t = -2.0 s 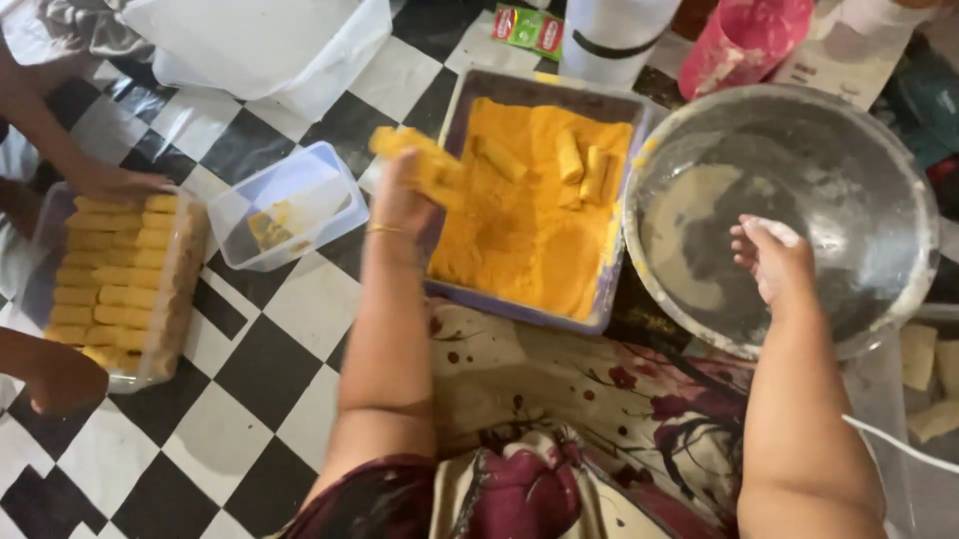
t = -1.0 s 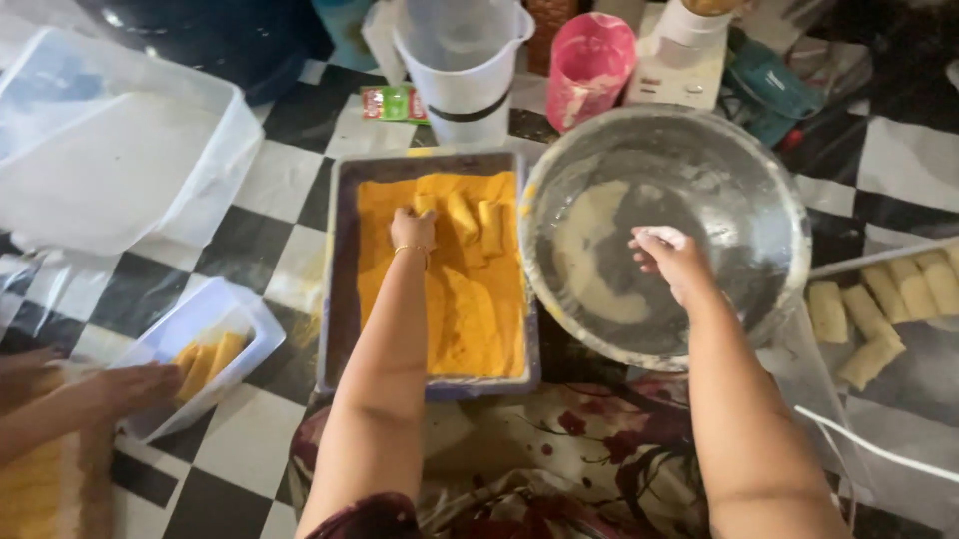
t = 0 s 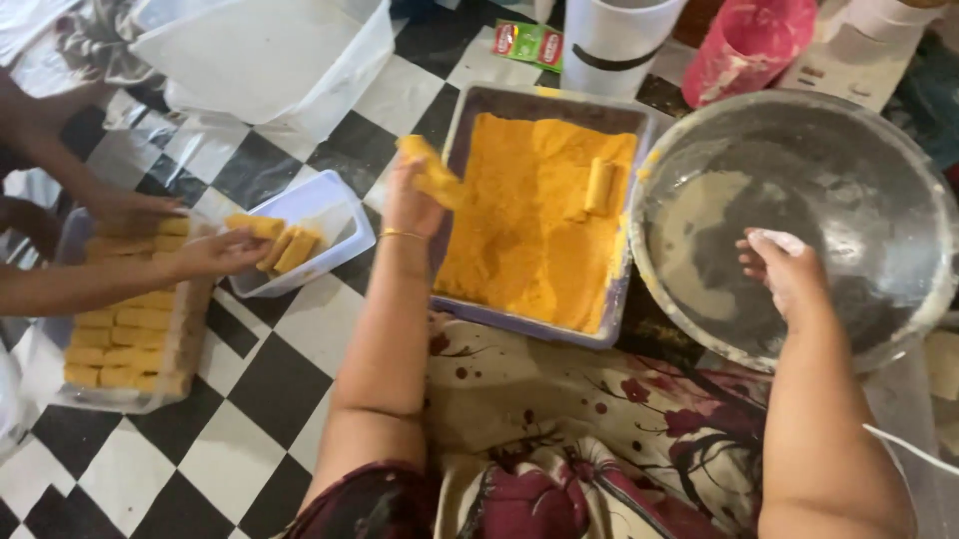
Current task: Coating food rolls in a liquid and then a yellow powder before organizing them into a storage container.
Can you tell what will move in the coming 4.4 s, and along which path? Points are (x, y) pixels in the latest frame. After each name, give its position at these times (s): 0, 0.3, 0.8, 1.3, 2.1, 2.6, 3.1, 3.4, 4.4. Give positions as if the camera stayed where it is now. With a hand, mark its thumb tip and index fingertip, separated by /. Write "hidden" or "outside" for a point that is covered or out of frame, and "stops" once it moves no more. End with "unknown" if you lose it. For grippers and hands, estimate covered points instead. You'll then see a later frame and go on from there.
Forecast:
bunch of yellow coated rolls: (432, 171) (296, 232) (296, 235) (296, 235) (296, 235) hidden hidden hidden hidden
pair of yellow coated rolls: (602, 187) (602, 187) (604, 185) (614, 191) (412, 175) (357, 227) (304, 276) stops
left hand: (420, 166)/(416, 145) (274, 210)/(278, 223) (598, 180)/(578, 193) (622, 215)/(593, 197) (402, 178)/(399, 167) (316, 184)/(277, 208) (616, 366)/(617, 349) (606, 391)/(619, 368) (664, 399)/(668, 380)
right hand: (758, 239)/(751, 232) (761, 244)/(755, 239) (762, 243)/(761, 238) (759, 235)/(756, 231) (762, 235)/(755, 231) (775, 243)/(779, 232) (925, 305)/outside outside outside

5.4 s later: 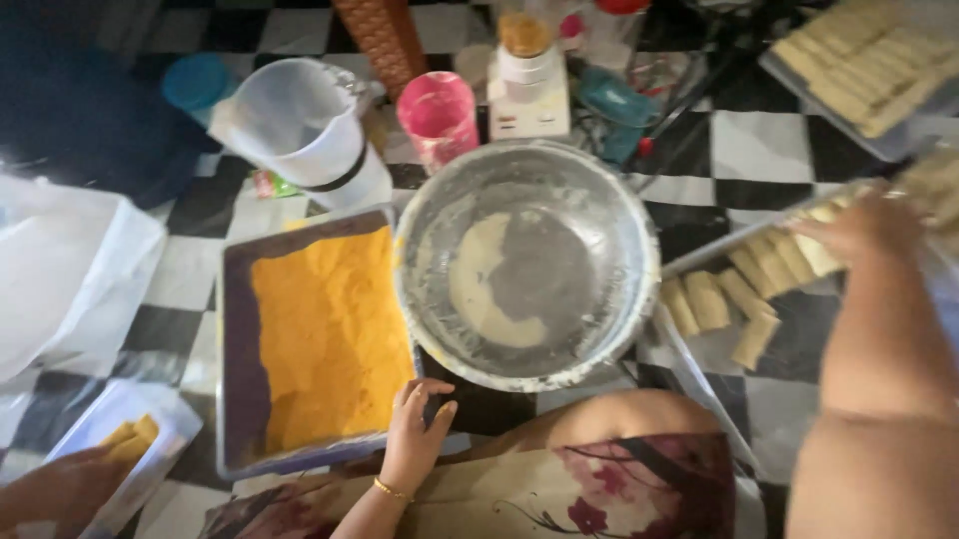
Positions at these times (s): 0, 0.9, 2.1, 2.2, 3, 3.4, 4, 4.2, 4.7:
clear plastic pitcher: (304, 132) (304, 132) (304, 132) (304, 132) (361, 153) (385, 165) stops
bunch of pale uncoated rolls: (839, 228) (840, 262) (808, 319) stops
left hand: (452, 411)/(449, 392) (442, 409)/(437, 391) (283, 192)/(280, 205) (255, 153)/(265, 183) (336, 194)/(290, 153) (364, 216)/(323, 160) (380, 234)/(346, 178) stops
right hand: (788, 229)/(883, 204) (814, 261)/(855, 247) (799, 196)/(826, 200) (747, 180)/(805, 164) (575, 241)/(592, 209) (568, 242)/(584, 208) stops

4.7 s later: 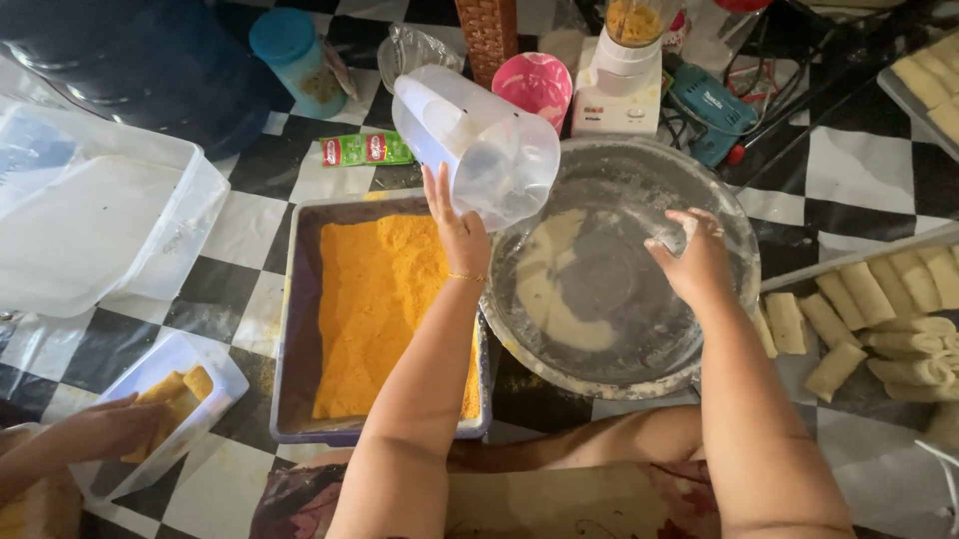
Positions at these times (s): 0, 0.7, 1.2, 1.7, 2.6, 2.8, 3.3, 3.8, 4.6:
clear plastic pitcher: (478, 147) (469, 150) (392, 111) (415, 127) stops
left hand: (463, 220)/(442, 162) (439, 199)/(400, 150) (392, 149)/(338, 131) (325, 140)/(277, 130) (335, 300)/(319, 283) (342, 294)/(333, 279) (358, 289)/(347, 279) (364, 298)/(356, 291) (397, 312)/(384, 288)
right hand: (650, 246)/(670, 218) (646, 253)/(667, 222) (644, 249)/(676, 208) (851, 225)/(875, 208) (753, 301)/(765, 296) (757, 311)/(772, 309) (790, 308)/(811, 307) (795, 329)/(813, 318) (745, 302)/(748, 297)

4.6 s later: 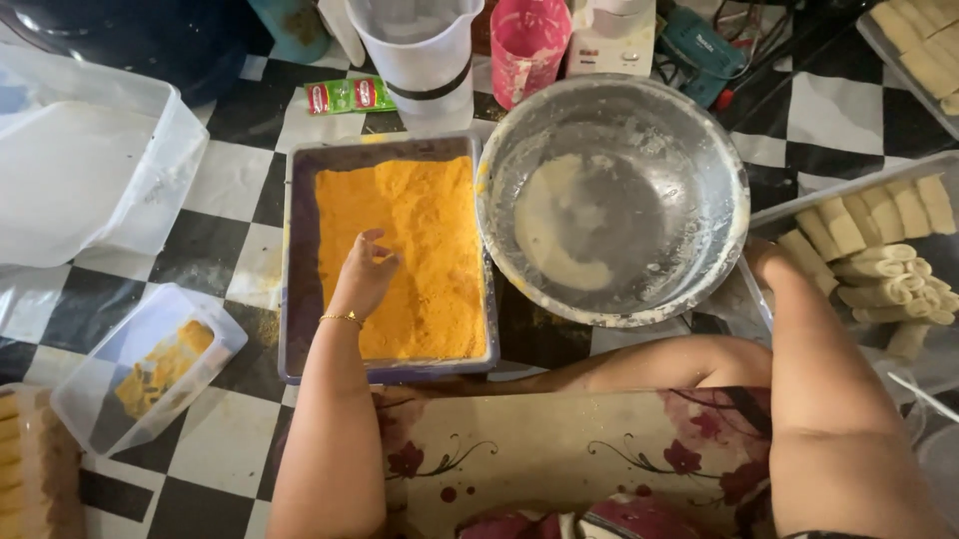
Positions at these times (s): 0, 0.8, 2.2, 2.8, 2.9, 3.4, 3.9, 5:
food roll: hidden (636, 235) (577, 226) (523, 247) (522, 249) (548, 215) (567, 226) (593, 196)
left hand: (396, 260)/(381, 236) (402, 283)/(390, 263) (409, 283)/(401, 266) (406, 282)/(400, 265) (407, 282)/(400, 265) (408, 287)/(401, 270) (413, 285)/(404, 267) (431, 280)/(419, 264)
right hand: (736, 255)/(739, 250) (625, 241)/(647, 207) (567, 227)/(580, 237) (523, 223)/(533, 238) (530, 236)/(538, 235) (548, 198)/(548, 194) (557, 226)/(558, 221) (569, 185)/(580, 184)

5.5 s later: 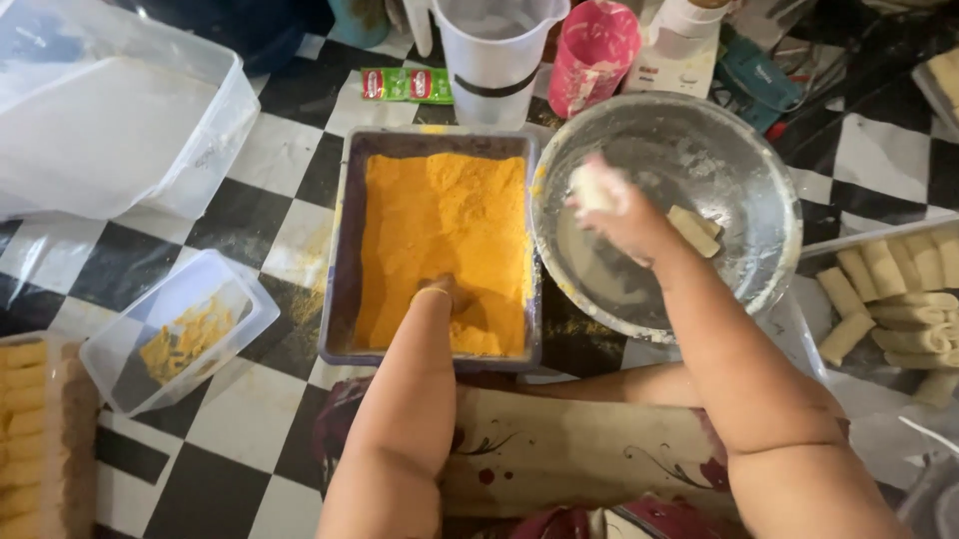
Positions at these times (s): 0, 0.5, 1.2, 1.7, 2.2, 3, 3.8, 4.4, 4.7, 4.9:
food roll: (592, 189) (488, 249) (485, 254) (447, 198) stops
food roll: hidden hidden (649, 244) (595, 258) (616, 225) (464, 266) (493, 263) (494, 173) stops
food roll: hidden hidden hidden (648, 242) (640, 240) (627, 238) (617, 249) (628, 185) (504, 270) (474, 290)
left hand: (471, 297)/(449, 276) (497, 258)/(475, 273) (464, 244)/(470, 241) (460, 231)/(425, 212) (479, 295)/(455, 269) (472, 284)/(456, 274) (496, 288)/(481, 280) (492, 288)/(464, 265) (457, 237)/(476, 260) (492, 301)/(474, 271)
right hand: (581, 221)/(594, 173) (602, 195)/(601, 188) (658, 251)/(666, 241) (581, 258)/(589, 260) (607, 207)/(604, 216) (631, 242)/(636, 233) (621, 249)/(623, 246) (603, 201)/(611, 186) (524, 252)/(510, 245) (592, 213)/(589, 199)

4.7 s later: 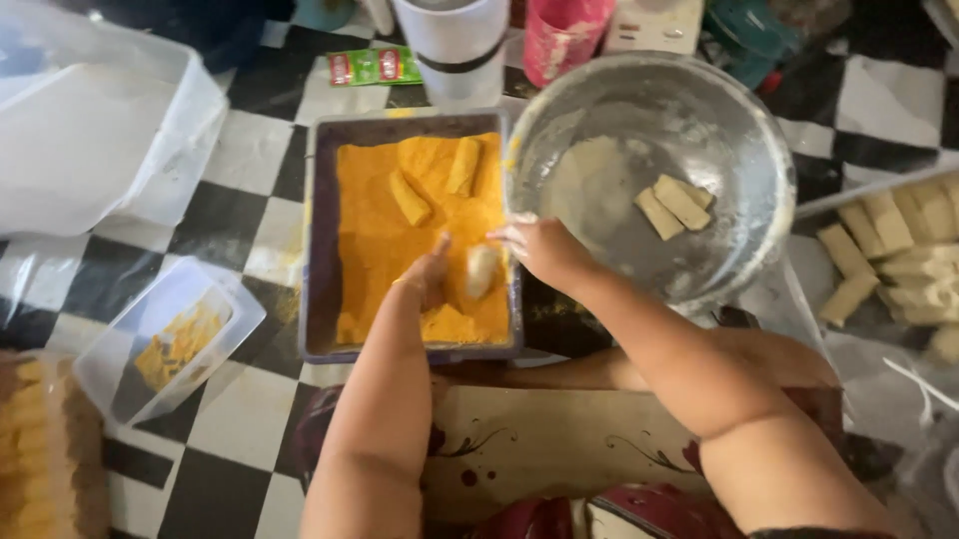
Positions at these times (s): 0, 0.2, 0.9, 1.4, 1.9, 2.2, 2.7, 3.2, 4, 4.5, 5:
food roll: (479, 271) (461, 288) (481, 273) (426, 200) (426, 200) (426, 200) (426, 200) (426, 200) (426, 200) (426, 200) hidden
food roll: (658, 214) (658, 214) (628, 232) (572, 251) (496, 259) (482, 278) (480, 272) (441, 190) (442, 205) (442, 205) hidden
food roll: (682, 204) (682, 204) (682, 204) (682, 204) (682, 204) (682, 204) (601, 239) (572, 232) (466, 268) (463, 268) (446, 204)
food roll: (695, 193) (695, 193) (695, 193) (695, 193) (695, 193) (695, 193) (695, 193) (695, 193) (647, 216) (631, 223) (576, 240)
left hand: (443, 232)/(467, 253) (485, 295)/(466, 265) (482, 293)/(477, 272) (485, 273)/(479, 246) (476, 294)/(459, 292) (501, 285)/(486, 253) (483, 250)/(471, 234) (474, 246)/(462, 231) (486, 275)/(473, 258) (422, 260)/(438, 237) (459, 221)/(446, 216)
right hand: (508, 245)/(493, 239) (581, 195)/(577, 181) (638, 220)/(643, 219) (582, 241)/(571, 237) (513, 282)/(503, 246) (590, 195)/(588, 182) (604, 228)/(612, 235) (571, 212)/(556, 203) (635, 183)/(643, 164) (616, 225)/(623, 220) (557, 226)/(556, 221)

